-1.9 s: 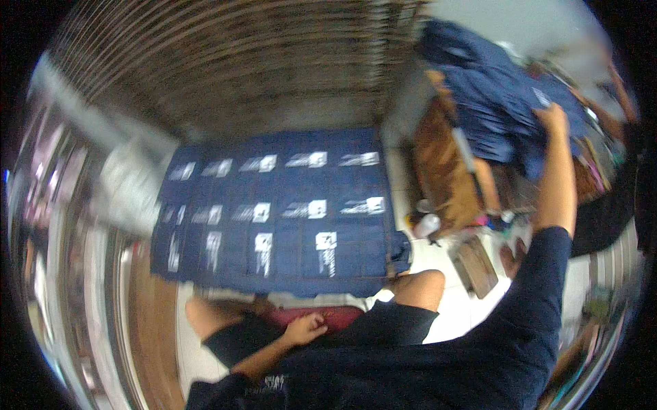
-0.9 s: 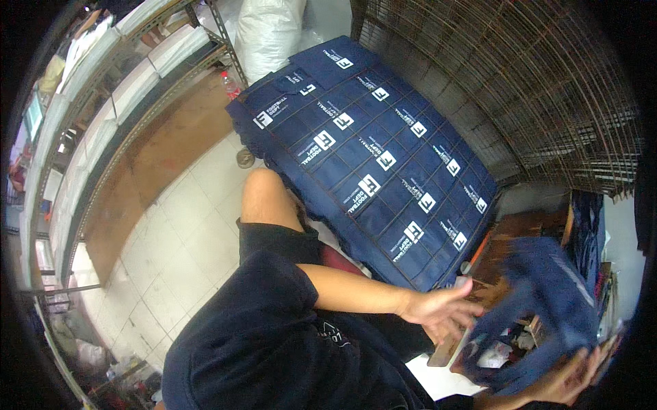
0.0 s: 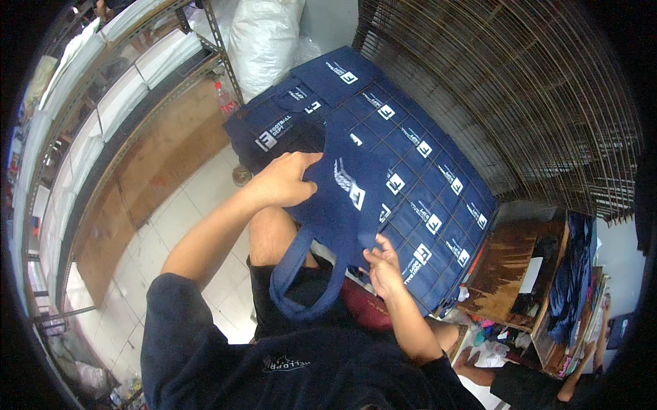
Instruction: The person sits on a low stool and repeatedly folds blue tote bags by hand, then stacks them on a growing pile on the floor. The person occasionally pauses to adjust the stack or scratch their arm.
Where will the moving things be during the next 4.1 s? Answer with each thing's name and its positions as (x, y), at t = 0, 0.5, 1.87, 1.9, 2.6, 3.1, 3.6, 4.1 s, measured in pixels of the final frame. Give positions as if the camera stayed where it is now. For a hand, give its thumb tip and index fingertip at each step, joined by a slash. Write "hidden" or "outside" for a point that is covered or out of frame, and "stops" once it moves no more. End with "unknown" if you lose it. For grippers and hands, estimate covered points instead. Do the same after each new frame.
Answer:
navy tote bag with white logo: (344, 190) (380, 109) (375, 105) stops
navy tote bag with white logo: hidden hidden hidden hidden (582, 304) (585, 320) (550, 332) (513, 360)
left hand: (311, 183)/(324, 156) (345, 131)/(322, 104) (367, 164)/(364, 151) (366, 164)/(363, 152) (375, 211)/(374, 203) (435, 265)/(437, 255) (529, 298)/(512, 295) (521, 306)/(509, 330)
right hand: (364, 251)/(370, 233) (387, 166)/(403, 155) (381, 158)/(396, 151) (386, 163)/(400, 155) (575, 320)/(583, 312) (585, 315)/(589, 312) (505, 380)/(515, 375) (489, 407)/(496, 398)

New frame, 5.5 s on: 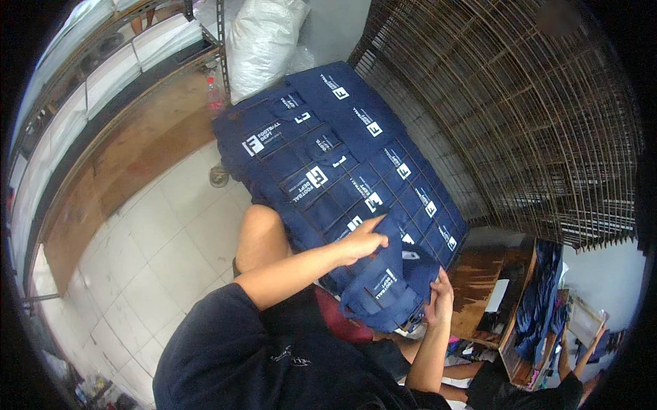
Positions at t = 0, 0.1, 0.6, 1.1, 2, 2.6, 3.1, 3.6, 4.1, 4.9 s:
navy tote bag with white logo: (406, 251) (407, 240) (402, 158) (388, 167) (391, 162) stops
left hand: (387, 242)/(391, 218) (389, 225)/(394, 198) (382, 169)/(366, 134) (366, 197)/(358, 166) (368, 200)/(367, 179) (364, 200)/(363, 180) (369, 231)/(371, 212) (356, 317)/(366, 300) (333, 303)/(333, 290) (326, 301)/(327, 287)
right hand: (433, 286)/(437, 265) (436, 271)/(443, 251) (407, 213)/(418, 199) (399, 206)/(407, 195) (401, 199)/(409, 192) (404, 229)/(409, 224) (426, 308)/(433, 303) (391, 315)/(398, 308) (416, 316)/(420, 313) (555, 339)/(548, 337)

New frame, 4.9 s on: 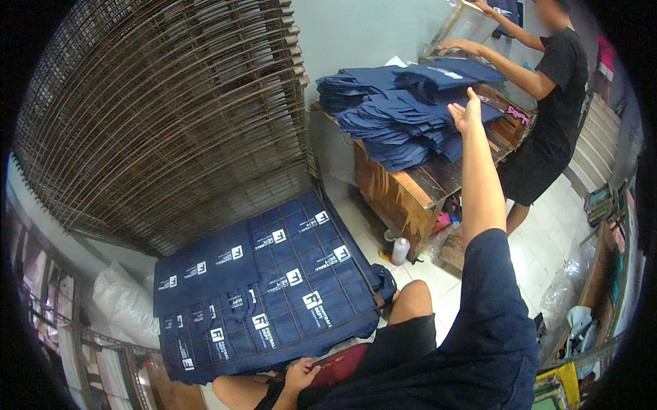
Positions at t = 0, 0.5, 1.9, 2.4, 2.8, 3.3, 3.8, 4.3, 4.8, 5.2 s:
navy tote bag with white logo: (447, 74) (433, 86) (336, 316) (288, 268) (262, 243) (272, 243) stops
left hand: (319, 368)/(311, 360) (321, 370)/(312, 362) (327, 333)/(312, 305) (284, 300)/(266, 281) (258, 287)/(237, 279) (286, 352)/(276, 343) (288, 350)/(278, 340) (292, 350)/(282, 340) (296, 355)/(285, 344) (315, 370)/(306, 360)
right hand: (465, 88)/(465, 96) (426, 105)/(427, 96) (408, 313)/(395, 294) (351, 288)/(339, 268) (314, 255)/(308, 239) (310, 253)/(307, 239) (307, 250)/(305, 236) (332, 282)/(329, 272) (408, 175)/(411, 160) (475, 88)/(462, 99)

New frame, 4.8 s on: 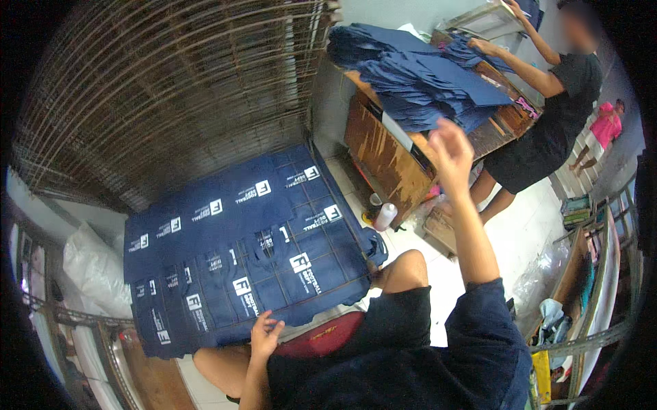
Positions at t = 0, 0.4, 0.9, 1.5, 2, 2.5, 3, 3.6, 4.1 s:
navy tote bag with white logo: hidden (479, 48) (462, 63) (434, 126) (374, 187) (338, 211) (336, 218) (304, 181) (303, 180)
left hand: (282, 325)/(269, 313) (304, 342)/(293, 330) (312, 337)/(301, 325) (315, 224)/(381, 212) (334, 263)/(375, 255) (339, 268)/(340, 258) (321, 249)/(313, 234) (317, 318)/(296, 297) unknown
right hand: (430, 139)/(435, 124) (497, 72)/(478, 79) (459, 62)/(475, 74) (446, 113)/(436, 76) (397, 191)/(381, 141) (402, 213)/(390, 178) (392, 236)/(387, 219) (345, 199)/(343, 186) (345, 195)/(342, 183)

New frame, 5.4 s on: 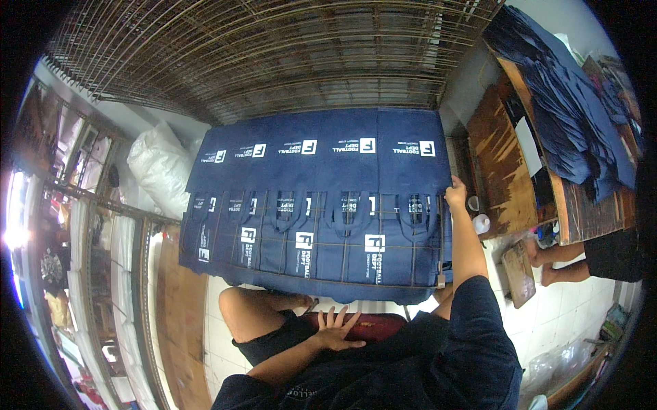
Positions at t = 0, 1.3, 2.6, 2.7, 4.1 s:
navy tote bag with white logo: hidden (588, 97) (195, 180) (189, 172) (203, 209)
right hand: (448, 188)/(451, 175) (595, 113)/(594, 104) (354, 319)/(364, 283) (364, 315)/(374, 282) (386, 303)/(390, 289)

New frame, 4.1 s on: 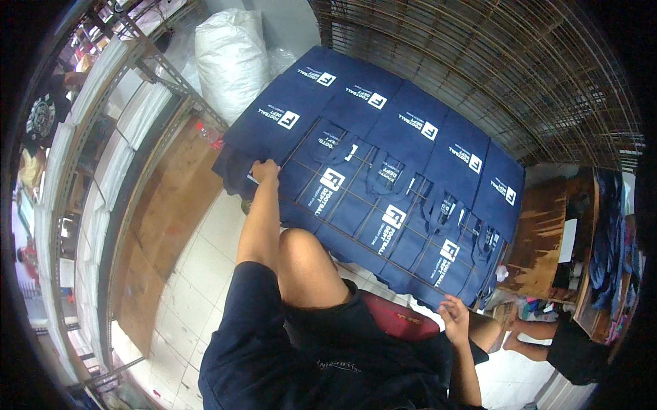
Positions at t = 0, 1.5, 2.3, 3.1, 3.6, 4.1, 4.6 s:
navy tote bag with white logo: hidden (623, 261) (619, 281) (462, 208) (338, 141) (332, 148) (332, 146)
left hand: (269, 161)/(259, 160) (268, 167)/(256, 161) (484, 277)/(479, 260) (419, 222)/(409, 189) (294, 163)/(276, 148) (287, 169)/(269, 156) (283, 166)/(269, 154)
right hand: (441, 308)/(446, 296) (505, 291)/(512, 283) (608, 323)/(610, 315) (459, 274)/(474, 249) (348, 196)/(359, 174) (347, 199)/(356, 183) (345, 196)/(354, 181)

